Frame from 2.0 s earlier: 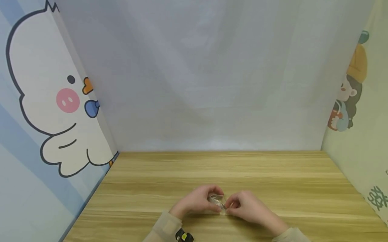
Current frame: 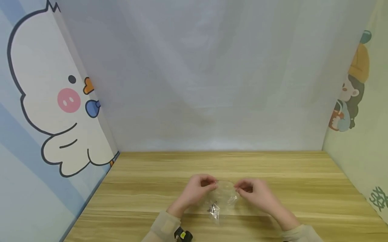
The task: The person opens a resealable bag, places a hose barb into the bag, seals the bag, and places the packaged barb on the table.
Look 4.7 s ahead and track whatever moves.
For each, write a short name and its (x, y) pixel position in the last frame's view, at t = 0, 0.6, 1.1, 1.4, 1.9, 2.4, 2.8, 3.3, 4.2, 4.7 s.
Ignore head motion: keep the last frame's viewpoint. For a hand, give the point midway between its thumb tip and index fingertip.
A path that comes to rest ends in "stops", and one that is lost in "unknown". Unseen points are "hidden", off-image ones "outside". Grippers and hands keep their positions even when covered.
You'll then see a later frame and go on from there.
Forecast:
clear resealable bag with small metal hose barbs: (221, 199) (226, 189) (230, 187) (230, 184) (230, 187) (232, 190) (230, 189) (229, 192) (228, 193) (234, 193)
left hand: (214, 180) (215, 172) (214, 169) (215, 170) (221, 170) (223, 172) (223, 173) (225, 176) (221, 177) (220, 181)
right hand: (230, 186) (237, 175) (239, 171) (240, 171) (237, 173) (236, 174) (232, 175) (228, 178) (232, 179) (238, 176)

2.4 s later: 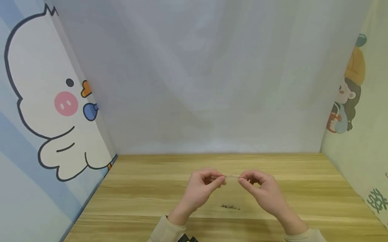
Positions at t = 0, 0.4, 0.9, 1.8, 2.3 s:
left hand: (222, 174) (221, 175) (224, 179) (220, 180) (219, 184)
right hand: (235, 176) (230, 178) (227, 180) (230, 181) (236, 178)

